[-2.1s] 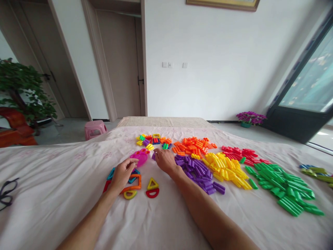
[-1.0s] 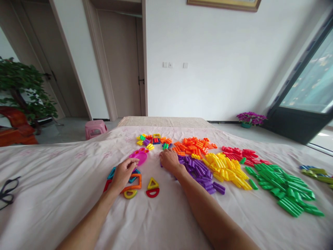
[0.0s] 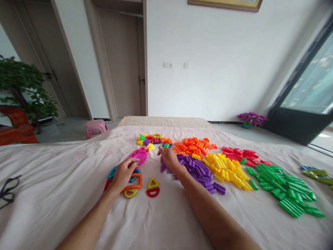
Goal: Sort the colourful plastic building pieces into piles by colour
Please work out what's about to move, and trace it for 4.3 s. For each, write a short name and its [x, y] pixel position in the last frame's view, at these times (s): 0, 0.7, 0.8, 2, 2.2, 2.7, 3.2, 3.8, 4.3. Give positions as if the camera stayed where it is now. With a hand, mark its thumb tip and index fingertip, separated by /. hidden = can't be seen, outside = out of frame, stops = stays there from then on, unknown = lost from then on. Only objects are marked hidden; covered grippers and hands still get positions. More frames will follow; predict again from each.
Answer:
right hand: [160, 147]/[158, 156] [152, 164]/[155, 165] [156, 164]/[159, 165] [161, 155]/[161, 147] [161, 155]/[161, 147] [161, 154]/[161, 149] [165, 151]/[164, 148] [167, 152]/[166, 151] [169, 151]/[166, 152]

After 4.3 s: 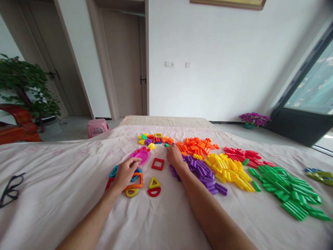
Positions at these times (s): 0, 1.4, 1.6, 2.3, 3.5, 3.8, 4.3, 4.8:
green ridged block: [167, 145] hidden hidden [215, 133] hidden hidden hidden hidden
blue square frame: [171, 145] [171, 145] [171, 145] [171, 145] [171, 145] [167, 145] [161, 143] [161, 151]
orange ridged block: hidden [171, 140] [171, 140] [171, 140] [171, 140] [171, 140] [161, 139] [163, 143]

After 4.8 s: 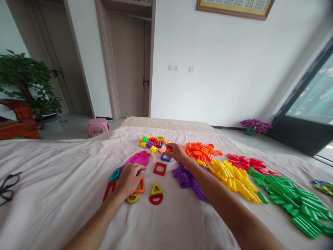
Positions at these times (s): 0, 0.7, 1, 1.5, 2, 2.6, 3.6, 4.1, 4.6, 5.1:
orange ridged block: [161, 151] [161, 151] [159, 150] [168, 149] [169, 151] hidden hidden hidden hidden hidden
right hand: [167, 152]/[165, 145] [163, 152]/[164, 150] [158, 152]/[162, 150] [173, 149]/[170, 147] [173, 148]/[168, 147] [175, 146]/[171, 143] [169, 149]/[164, 146] [169, 148]/[165, 146] [169, 148]/[167, 146] [172, 146]/[168, 142]

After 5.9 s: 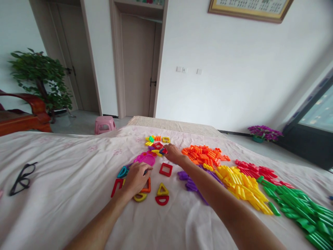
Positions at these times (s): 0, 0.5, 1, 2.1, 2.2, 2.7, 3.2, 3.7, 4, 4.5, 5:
blue square frame: [163, 151] [174, 153] [170, 155] stops
red ridged block: [164, 150] [176, 152] [174, 154] [177, 149] [182, 146] [181, 149] [179, 151] stops
yellow ridged block: [157, 152] [157, 152] [157, 152] [157, 152] [157, 152] [157, 152] [157, 152] [156, 152] [156, 153] [170, 150] [198, 154]
right hand: [166, 154]/[164, 149] [183, 153]/[178, 149] [175, 156]/[173, 154] [179, 148]/[177, 149] [185, 146]/[183, 146] [175, 153]/[172, 151] [164, 153]/[161, 148] [159, 154]/[157, 150] [159, 154]/[158, 150] [171, 153]/[170, 152] [195, 157]/[198, 161]

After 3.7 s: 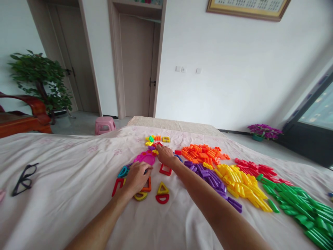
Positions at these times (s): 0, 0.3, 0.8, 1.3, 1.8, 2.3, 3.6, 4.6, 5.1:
pink crab-shaped plate: [146, 158] [146, 158] [146, 158] [146, 158] [146, 158] [146, 158] [146, 161] [179, 136] [165, 136]
yellow ridged block: [156, 151] [156, 152] [169, 149] [195, 152] [220, 153] hidden hidden hidden hidden
left hand: [150, 170]/[154, 168] [150, 169]/[154, 168] [150, 170]/[153, 169] [150, 170]/[153, 169] [150, 170]/[153, 169] [150, 170]/[154, 170] [138, 164]/[139, 159] [140, 164]/[144, 161] [140, 165]/[145, 164]
right hand: [159, 154]/[157, 149] [159, 154]/[158, 149] [170, 152]/[169, 151] [195, 155]/[197, 160] [219, 156]/[220, 158] [213, 158]/[210, 156] [156, 166]/[158, 167] [181, 142]/[182, 137] [171, 142]/[169, 139]

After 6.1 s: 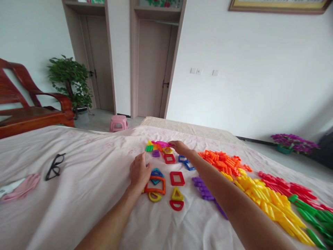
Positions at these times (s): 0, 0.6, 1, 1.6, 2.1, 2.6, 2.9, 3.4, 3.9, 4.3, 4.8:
pink crab-shaped plate: [162, 144] [151, 145] [164, 143] [170, 154] [124, 153] [125, 151] [110, 157] stops
red square frame: [177, 178] [177, 178] [177, 178] [177, 178] [183, 192] [183, 189] [183, 189] [183, 189] [183, 191] hidden hidden
green ridged block: [149, 148] [146, 151] [145, 163] [144, 185] [143, 211] stops
cluster of magnetic shape frames: [155, 185] [155, 185] [155, 185] [155, 185] [155, 185] [155, 185] [155, 185] [160, 192] [163, 193] [160, 191] [160, 191]
left hand: [148, 162]/[146, 152] [145, 160]/[139, 150] [148, 159]/[146, 155] [167, 162]/[167, 161] [126, 159]/[123, 159] [125, 158]/[124, 156] [125, 163]/[118, 159] [147, 171]/[149, 165] [153, 176]/[154, 170] [150, 173]/[150, 168] [151, 176]/[152, 170]
right hand: [172, 147]/[167, 146] [161, 146]/[157, 144] [175, 146]/[170, 144] [180, 168]/[174, 166] [193, 200]/[184, 193] [188, 203]/[181, 195] [188, 203]/[182, 196] [189, 203]/[181, 196] [190, 203]/[183, 195] [176, 179]/[169, 171] [171, 177]/[165, 173]

